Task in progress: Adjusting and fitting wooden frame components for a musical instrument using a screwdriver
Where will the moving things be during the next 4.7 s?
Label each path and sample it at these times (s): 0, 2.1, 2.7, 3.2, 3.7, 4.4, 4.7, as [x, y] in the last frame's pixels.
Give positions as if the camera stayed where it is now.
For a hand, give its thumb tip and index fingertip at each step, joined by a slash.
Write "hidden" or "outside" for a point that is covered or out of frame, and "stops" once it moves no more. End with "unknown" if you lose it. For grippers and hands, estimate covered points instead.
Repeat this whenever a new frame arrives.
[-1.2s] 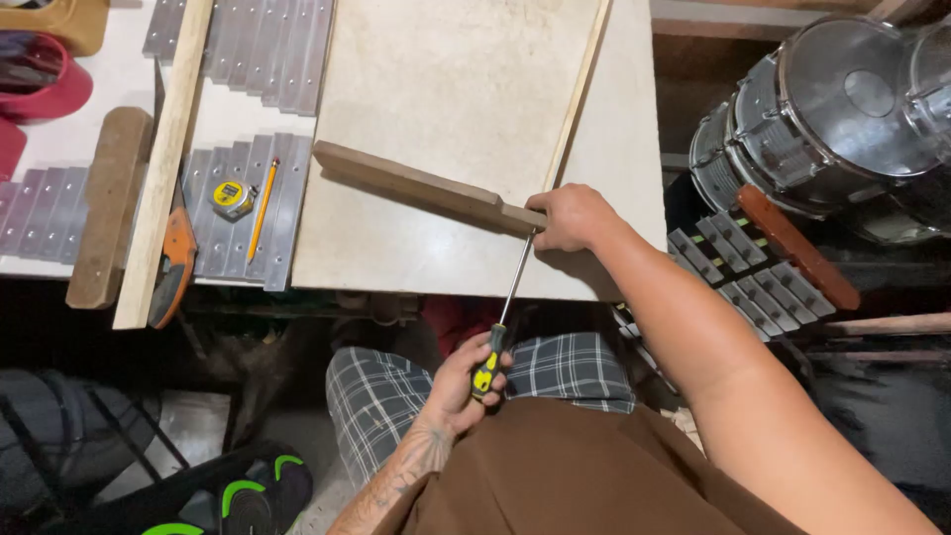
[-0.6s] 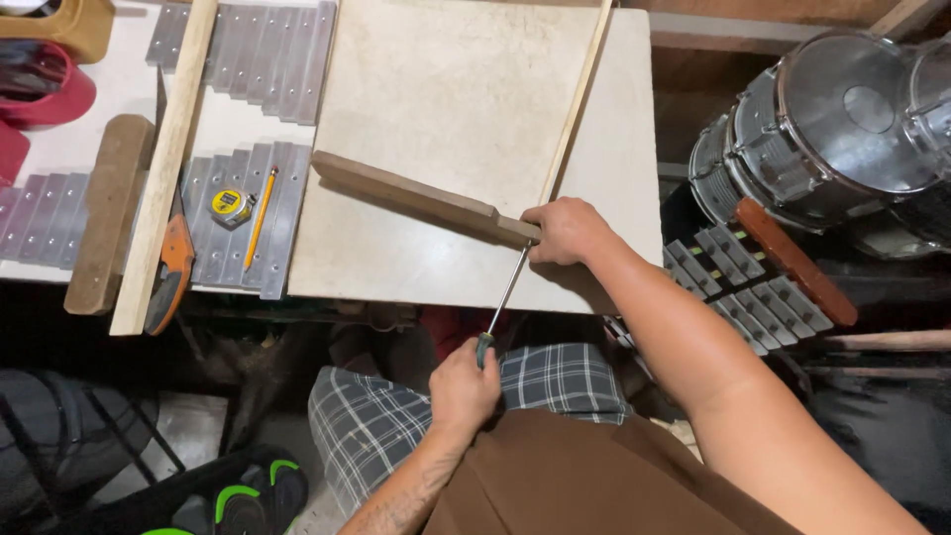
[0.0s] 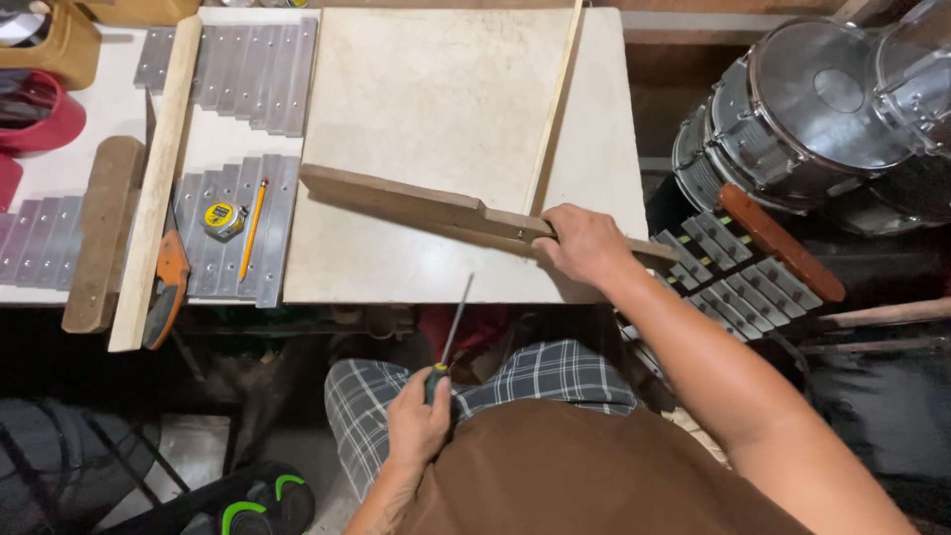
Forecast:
wooden frame (dark bar joined to a pale strip): [478, 217] hidden [510, 168] [473, 248] [473, 247] [477, 227] [471, 226]
screwdriver with black and yellow handle: [447, 349] [448, 343] [436, 344] [432, 346] stops
left hand: [444, 381]/[432, 366] [443, 380]/[430, 367] [434, 383]/[419, 369] stops

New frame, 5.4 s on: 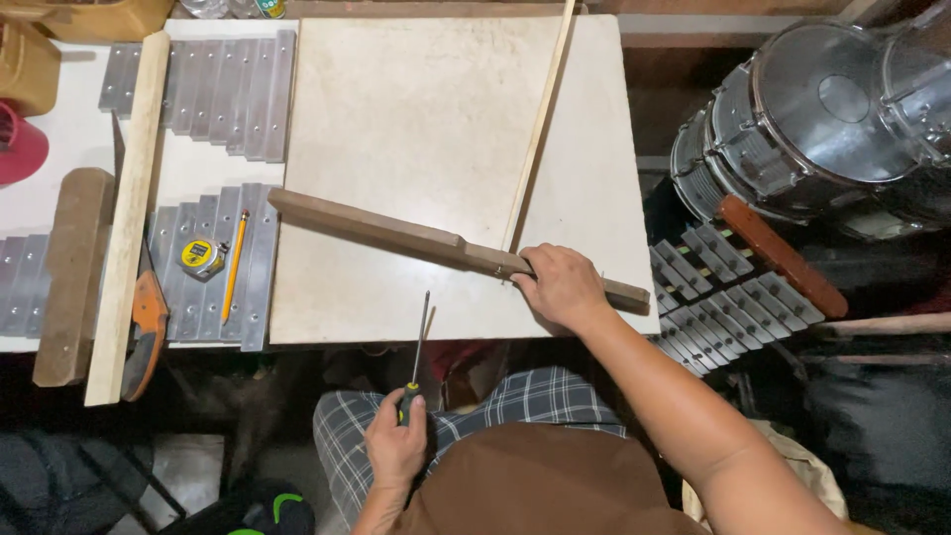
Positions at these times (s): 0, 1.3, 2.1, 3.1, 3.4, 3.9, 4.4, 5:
screwdriver with black and yellow handle: [416, 361] [417, 324] [468, 345] [470, 346] [471, 345] [469, 343] [469, 357] [474, 351]
left hand: [417, 401]/[401, 389] [424, 362]/[411, 352] [455, 392]/[454, 371] [454, 392]/[452, 371] [454, 393]/[452, 371] [452, 392]/[451, 370] [446, 377]/[476, 384] [457, 370]/[483, 384]

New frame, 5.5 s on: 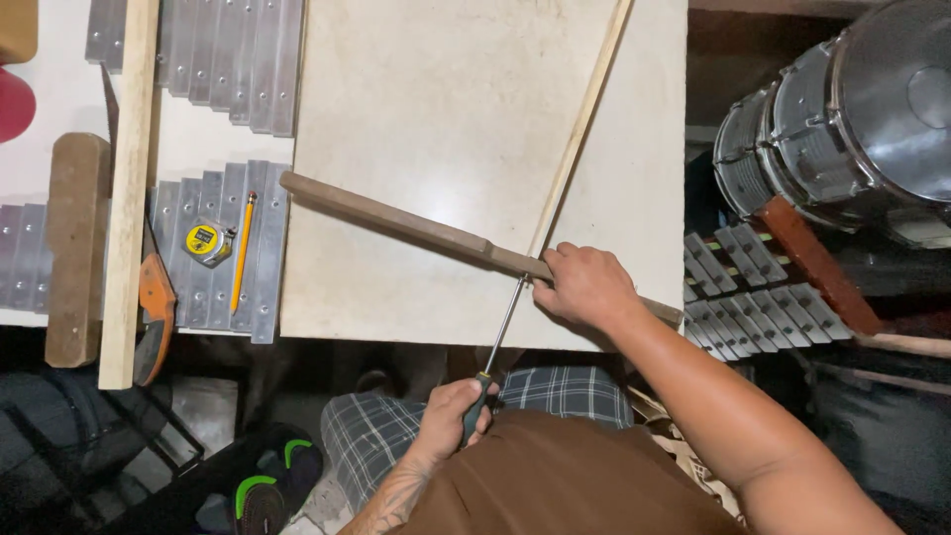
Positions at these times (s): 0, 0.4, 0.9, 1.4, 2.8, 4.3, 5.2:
left hand: [477, 383]/[497, 393] [482, 383]/[483, 403] [480, 383]/[474, 375] [461, 376]/[499, 389] [463, 377]/[497, 390] [479, 394]/[477, 388] [470, 388]/[492, 407]

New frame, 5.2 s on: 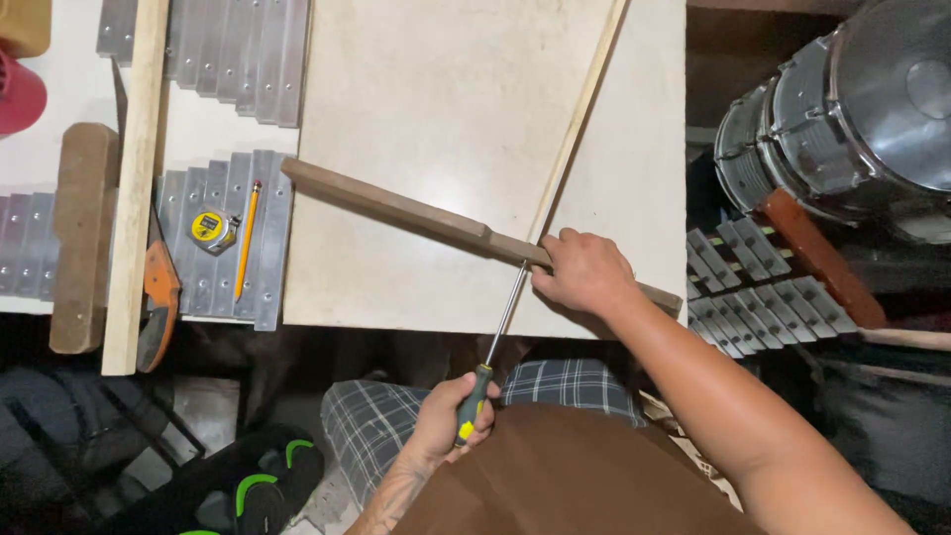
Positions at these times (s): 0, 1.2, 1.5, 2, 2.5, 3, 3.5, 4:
wooden frame (dark bar joined to a pale strip): [481, 239] [480, 233] [481, 237] [481, 241] [469, 274] [474, 267] [442, 272] [451, 273]
screwdriver with black and yellow handle: [490, 355] [490, 349] [487, 342] [461, 350] [456, 326] [485, 340] [438, 349] [420, 340]
left hand: [473, 374]/[495, 394] [475, 370]/[493, 393] [479, 378]/[471, 370] [460, 393]/[449, 386] [485, 358]/[471, 360] [510, 374]/[500, 363] [474, 380]/[462, 370] [460, 373]/[450, 365]
right hand: [536, 271]/[555, 256] [536, 270]/[554, 255] [537, 269]/[555, 253] [536, 273]/[554, 260] [527, 315]/[544, 300] [513, 323]/[537, 313] [497, 329]/[498, 316] [521, 352]/[515, 334]

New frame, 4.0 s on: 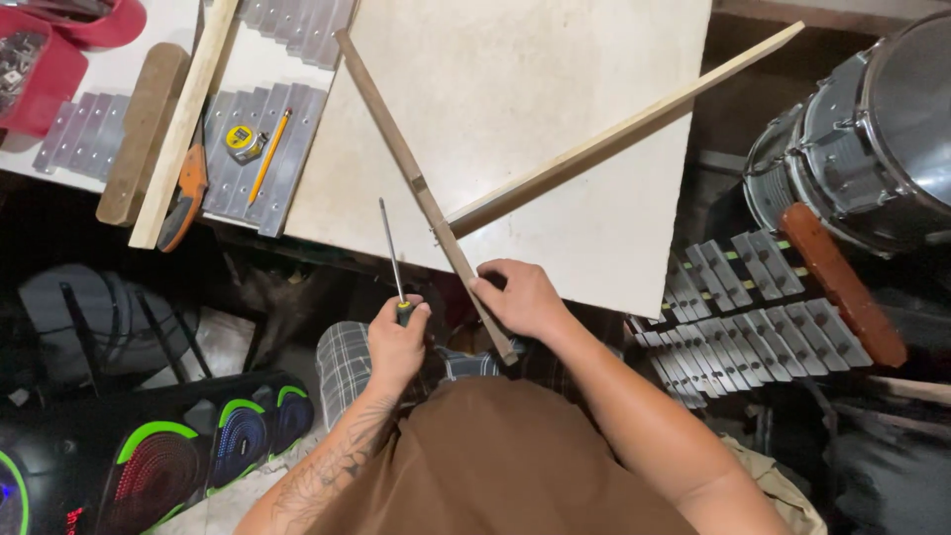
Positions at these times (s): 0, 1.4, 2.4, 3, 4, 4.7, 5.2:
wooden frame (dark bar joined to a pale strip): [423, 193] [464, 237] [475, 199] [469, 190] stops
screwdriver with black and yellow handle: [395, 267] [467, 204] [481, 164] [454, 161] [459, 287] stops
left hand: [426, 306]/[420, 300] [424, 234]/[425, 218] [431, 193]/[437, 177] [430, 203]/[415, 189] [439, 326]/[443, 309] stops
right hand: [475, 277]/[478, 269] [577, 304]/[566, 270] [584, 264]/[575, 233] [527, 231]/[541, 219] [517, 227]/[535, 219] stops

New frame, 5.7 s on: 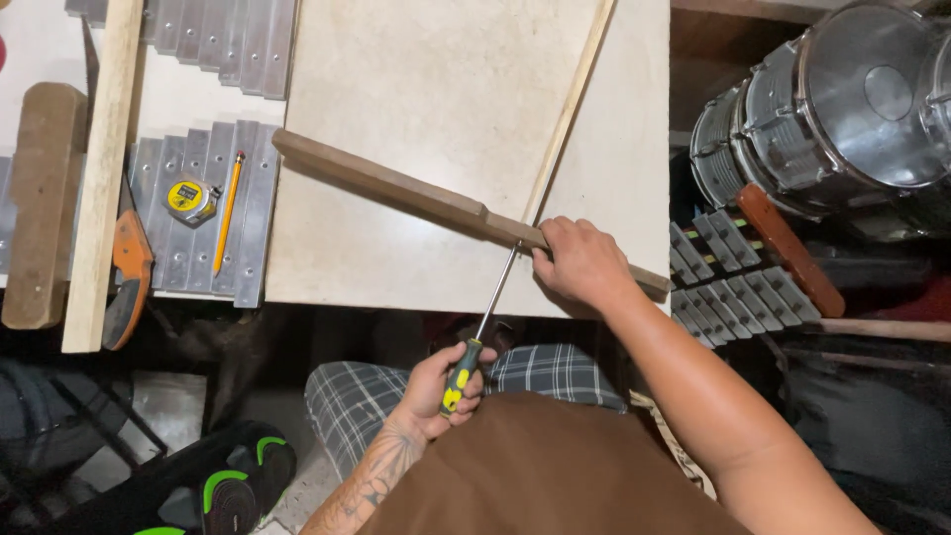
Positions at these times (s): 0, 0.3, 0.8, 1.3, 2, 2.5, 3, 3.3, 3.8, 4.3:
screwdriver with black and yellow handle: [480, 331] [482, 328] [485, 312] [481, 335] [485, 332] [483, 318] [481, 320] [483, 318] [472, 327] [481, 330]
left hand: [461, 345]/[494, 356] [464, 339]/[490, 359] [471, 349]/[459, 334] [469, 357]/[488, 357] [472, 344]/[491, 374] [477, 348]/[469, 347] [475, 359]/[468, 366] [475, 357]/[468, 361] [459, 356]/[467, 360] [462, 348]/[492, 363]

